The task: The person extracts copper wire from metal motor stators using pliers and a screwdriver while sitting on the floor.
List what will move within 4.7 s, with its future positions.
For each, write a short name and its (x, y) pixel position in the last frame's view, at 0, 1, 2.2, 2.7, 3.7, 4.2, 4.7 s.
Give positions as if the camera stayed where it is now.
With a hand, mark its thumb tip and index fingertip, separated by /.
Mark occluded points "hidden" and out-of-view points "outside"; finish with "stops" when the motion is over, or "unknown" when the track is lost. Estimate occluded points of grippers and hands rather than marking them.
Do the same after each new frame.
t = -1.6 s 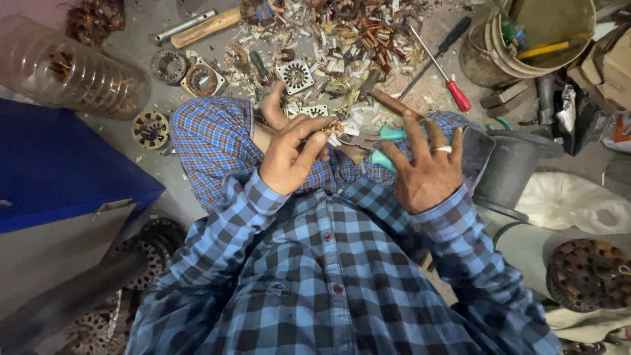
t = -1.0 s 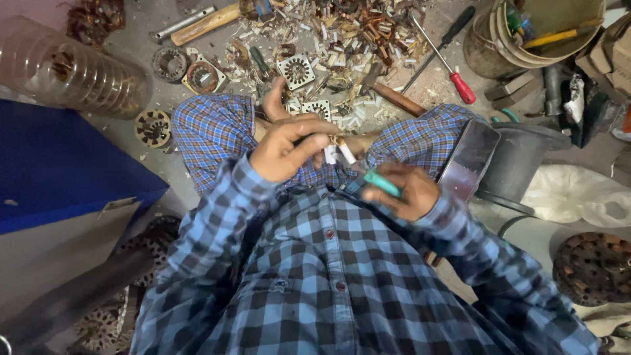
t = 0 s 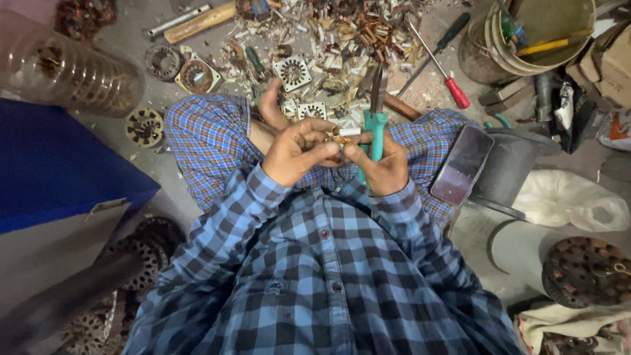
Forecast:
teal-handled pliers: (375, 120) (381, 129) (390, 158) (366, 148) (375, 146) (368, 172) (378, 156)
copper wire bundle with white insulation: (341, 138) (334, 147) (302, 127) (321, 138) (324, 133) (327, 145) (312, 118)
left hand: (331, 146)/(335, 128) (325, 144)/(332, 128) (290, 117)/(299, 102) (315, 130)/(320, 119) (317, 137)/(317, 128) (320, 137)/(325, 131) (316, 123)/(307, 116)
right hand: (347, 148)/(351, 140) (353, 152)/(355, 140) (381, 176)/(379, 165) (378, 167)/(367, 146) (390, 167)/(377, 142) (364, 194)/(365, 181) (370, 177)/(371, 157)

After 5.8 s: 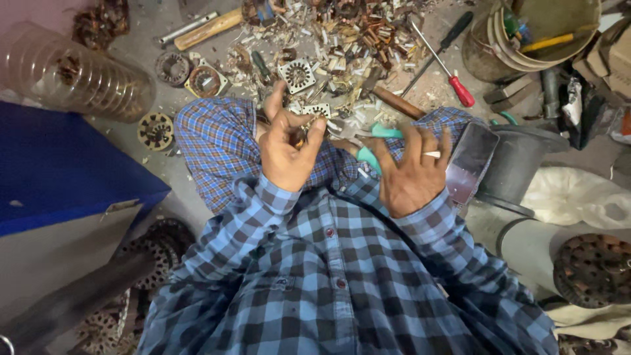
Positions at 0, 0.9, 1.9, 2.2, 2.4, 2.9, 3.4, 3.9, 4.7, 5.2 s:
teal-handled pliers: (369, 141) (376, 139) (375, 129) (376, 129) (378, 127) (380, 157) (386, 149) (378, 176) (415, 105) (378, 118)
copper wire bundle with white insulation: (302, 136) (330, 139) (346, 144) (345, 145) (348, 142) (321, 133) (330, 136) (336, 146) (317, 143) (354, 163)
left hand: (321, 122)/(308, 121) (318, 129)/(325, 125) (327, 158)/(332, 140) (330, 161)/(331, 142) (331, 157)/(335, 139) (322, 149)/(318, 128) (328, 153)/(324, 132) (318, 141)/(323, 133) (302, 131)/(312, 126) (340, 160)/(343, 154)
right hand: (384, 163)/(375, 140) (359, 169)/(358, 143) (354, 153)/(359, 156) (354, 151)/(357, 154) (355, 150)/(357, 147) (395, 179)/(384, 155) (412, 164)/(401, 147) (379, 197)/(373, 196) (387, 139)/(385, 136) (362, 157)/(358, 148)

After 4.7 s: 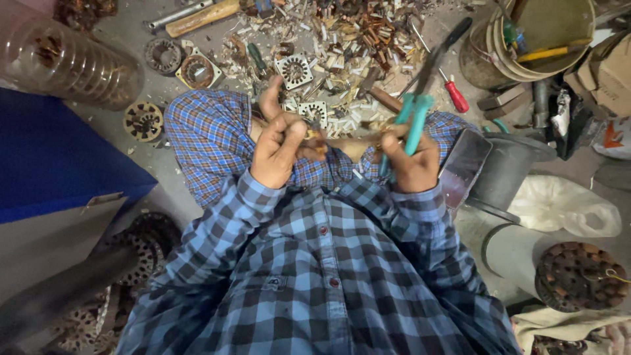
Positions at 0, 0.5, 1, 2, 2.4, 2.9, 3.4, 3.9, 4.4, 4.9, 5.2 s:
teal-handled pliers: (415, 106) (377, 119) (345, 141) (382, 118) (397, 112) (383, 119) (339, 155) (352, 165) (361, 157) stops
copper wire bundle with white insulation: (315, 141) (353, 163) (337, 175) (343, 138) (333, 158) (313, 143) (309, 153) hidden hidden hidden hidden
left hand: (301, 128)/(311, 124) (339, 160)/(342, 154) (330, 157)/(333, 159) (328, 149)/(332, 122) (324, 159)/(327, 152) (316, 154)/(306, 151) (296, 139)/(308, 140) (88, 93)/(87, 89) (176, 45)/(174, 35) (292, 46)/(298, 40) (291, 49)/(295, 38)
right hand: (386, 140)/(384, 137) (361, 157)/(356, 148) (354, 171)/(331, 149) (355, 142)/(353, 137) (370, 130)/(371, 135) (348, 146)/(361, 141) (325, 162)/(326, 149) (342, 174)/(344, 166) (348, 166)/(353, 161) (351, 162)/(355, 157) (351, 162)/(357, 157)

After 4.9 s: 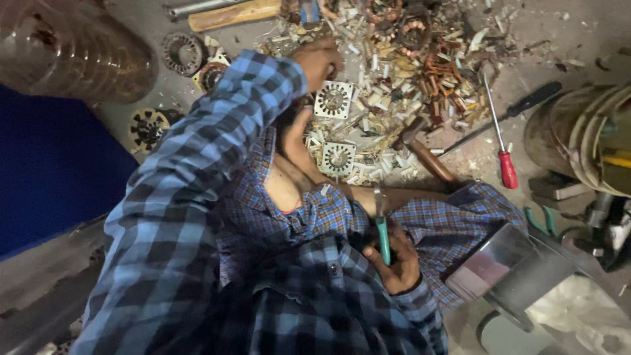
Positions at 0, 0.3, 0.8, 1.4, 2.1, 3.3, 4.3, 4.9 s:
teal-handled pliers: (382, 225) (383, 223) (383, 224) (381, 223) (380, 222) (358, 223) stops
green-handled screwdriver: (283, 83) (283, 83) (283, 83) (297, 78) (322, 57) (296, 50) stops
dark copper coil clump: hidden hidden hidden hidden hidden (343, 200) (316, 94) (325, 113)
left hand: (331, 73)/(340, 67) (328, 75)/(336, 62) (305, 46)/(318, 46) (294, 85)/(304, 73) (311, 54)/(314, 39) (346, 194)/(353, 182) (310, 68)/(312, 84) (327, 76)/(333, 92)
right hand: (367, 252)/(373, 246) (367, 253)/(375, 248) (366, 253)/(373, 249) (365, 258)/(374, 255) (364, 257)/(374, 253) (354, 233)/(372, 210) (382, 83)/(386, 65) (420, 119)/(419, 110)

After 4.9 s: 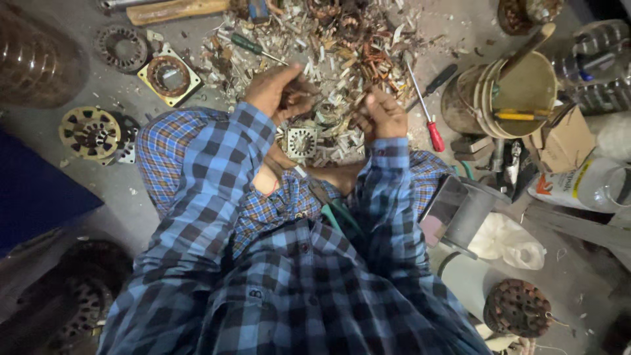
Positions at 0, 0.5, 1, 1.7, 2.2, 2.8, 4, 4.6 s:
dark copper coil clump: (296, 99) (304, 109) (266, 114) hidden hidden hidden hidden hidden
small hammer with brown handle: (383, 134) (383, 134) (383, 134) (383, 134) (383, 134) (383, 134) (366, 116) (369, 123)
left hand: (295, 65)/(300, 79) (303, 75)/(320, 92) (265, 95)/(267, 75) outside (171, 80)/(165, 62) (178, 76)/(171, 69) (229, 48)/(235, 53) (239, 33)/(234, 29)
right hand: (371, 98)/(368, 91) (364, 141)/(344, 102) (409, 130)/(409, 105) (315, 160)/(315, 146) (283, 89)/(279, 64) (318, 101)/(322, 89) (357, 121)/(360, 112) (357, 126)/(365, 123)

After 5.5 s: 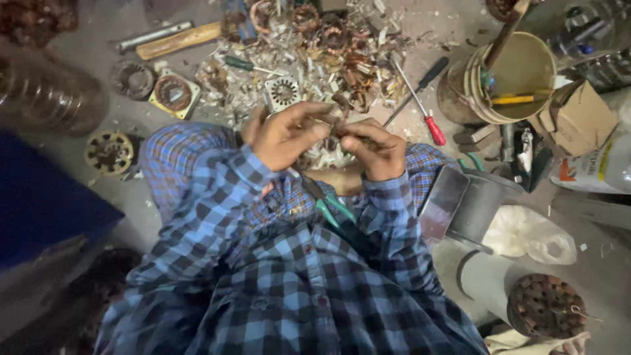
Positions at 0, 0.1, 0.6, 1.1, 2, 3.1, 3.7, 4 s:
copper strand with red-orange sleeves: (333, 120) (337, 128) (246, 137) (122, 131) hidden hidden hidden hidden
left hand: (316, 135)/(320, 114) (327, 144)/(333, 125) (230, 146)/(231, 130) (85, 133)/(95, 117) (295, 213)/(297, 207) (281, 197)/(280, 196) (29, 92)/(26, 92) unknown
right hand: (344, 139)/(344, 125) (336, 156)/(338, 140) (350, 172)/(348, 160) (307, 160)/(304, 146) (321, 212)/(317, 204) (317, 202)/(315, 206) (335, 178)/(341, 161) (353, 120)/(359, 109)

